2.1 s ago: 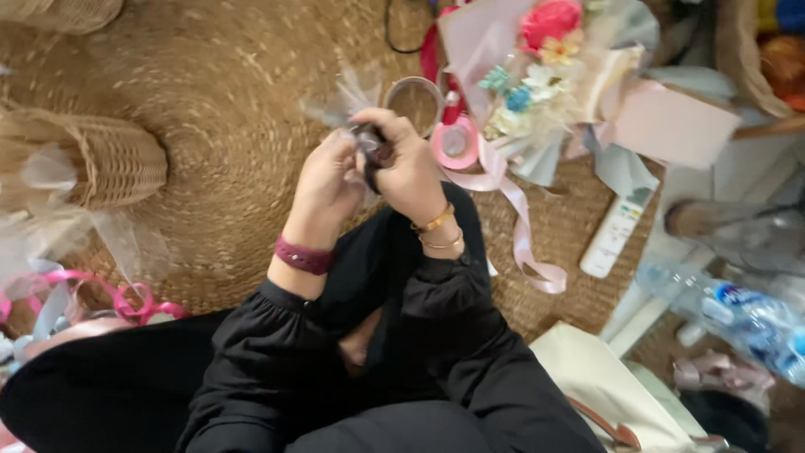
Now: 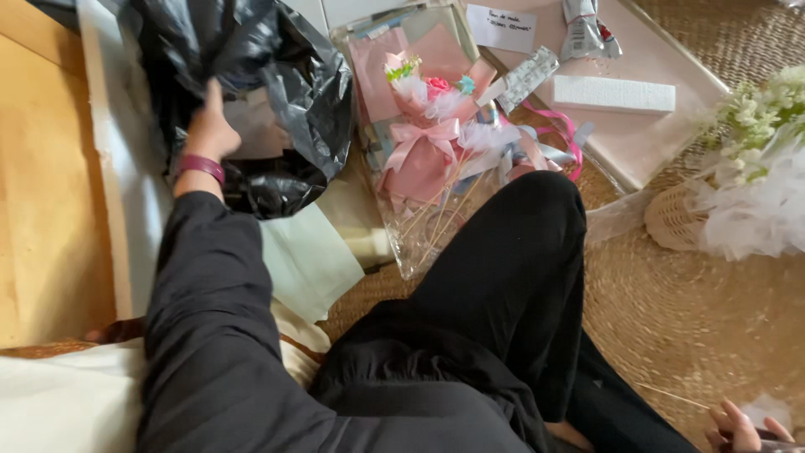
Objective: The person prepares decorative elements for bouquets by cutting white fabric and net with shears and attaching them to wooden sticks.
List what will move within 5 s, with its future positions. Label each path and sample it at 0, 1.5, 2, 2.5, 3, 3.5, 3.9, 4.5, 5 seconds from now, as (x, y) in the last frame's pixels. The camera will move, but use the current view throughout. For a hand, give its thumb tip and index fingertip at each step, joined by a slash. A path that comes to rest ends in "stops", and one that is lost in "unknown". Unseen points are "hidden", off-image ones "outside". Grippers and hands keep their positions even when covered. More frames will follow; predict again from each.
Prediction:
black-handled scissors: (762, 440) (787, 410) (727, 395) (760, 402) (760, 408) (775, 419) (787, 421) (783, 429) outside
wooden stick with white tulle tuft: (752, 420) (781, 395) (696, 366) (682, 368) (667, 379) (675, 390) (677, 392) (671, 368) (668, 355)
black plastic trash bag: (245, 107) (232, 175) stops
left hand: (232, 140)/(217, 93) (656, 337)/(648, 329) (648, 370)/(659, 373) (654, 398)/(659, 397) (660, 403)/(674, 397) (648, 393)/(641, 391) (658, 389)/(658, 391) (657, 367)/(656, 376) (660, 363)/(652, 367)
right hand: (734, 408)/(771, 428) (777, 411)/outside (657, 375)/(694, 371) (678, 384)/(712, 372) (679, 386)/(715, 383) (686, 392)/(720, 393) (705, 410)/(722, 389) (695, 393)/(731, 399) (731, 411)/(759, 410)

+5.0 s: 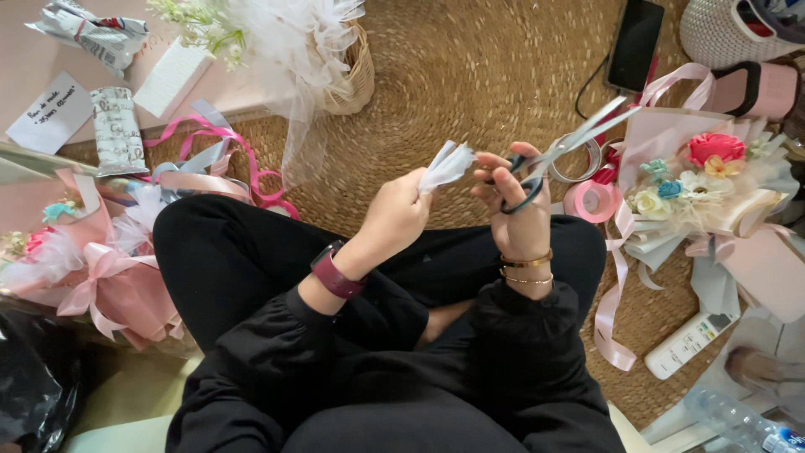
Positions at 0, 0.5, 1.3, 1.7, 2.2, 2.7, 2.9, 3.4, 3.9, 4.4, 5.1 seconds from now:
black-handled scissors: (548, 156) (542, 157) (441, 195) (441, 195) (441, 195) (441, 195) (441, 195) (441, 195) (449, 187) (467, 154) (499, 140)
wooden stick with white tulle tuft: (431, 180) (455, 192) (386, 140) (356, 157) (358, 177) (422, 169) (423, 154) (441, 162) (427, 142) (435, 146) (448, 171)
left hand: (430, 195)/(434, 199) (459, 210)/(452, 221) (385, 143)/(390, 141) (356, 158)/(356, 157) (359, 206)/(358, 135) (406, 169)/(423, 165) (413, 157)/(428, 144) (436, 171)/(448, 159) (415, 158)/(434, 126) (432, 152)/(441, 163) (449, 179)/(441, 192)
right hand: (493, 181)/(513, 155) (475, 185)/(506, 167) (415, 260)/(445, 261) (391, 307)/(393, 306) (387, 320)/(386, 325) (606, 200)/(600, 173) (536, 157)/(542, 165) (456, 158)/(454, 149) (464, 198)/(470, 184) (444, 173)/(458, 152) (461, 169)/(481, 147)

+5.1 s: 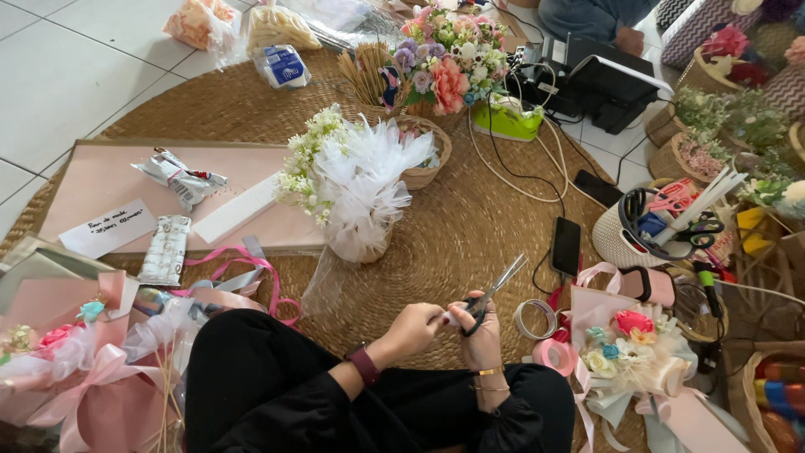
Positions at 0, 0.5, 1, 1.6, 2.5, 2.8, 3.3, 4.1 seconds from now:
black-handled scissors: (488, 297) (491, 300) (500, 300) (485, 323) (541, 398) (565, 339) (579, 318) (550, 313)
wooden stick with white tulle tuft: (447, 317) (450, 312) (452, 315) (455, 302) (521, 314) (531, 277) (545, 268) (534, 278)
left hand: (448, 324)/(441, 334) (444, 325)/(449, 324) (443, 333)/(442, 327) (462, 314)/(452, 318) (517, 327)/(519, 315) (521, 285)/(522, 292) (540, 275)/(538, 291) (529, 289)/(534, 303)
right hand: (456, 317)/(472, 302) (457, 319)/(475, 303) (472, 314)/(482, 301) (479, 340)/(472, 320) (536, 427)/(505, 374) (556, 368)/(525, 337) (566, 358)/(548, 332) (537, 354)/(532, 337)

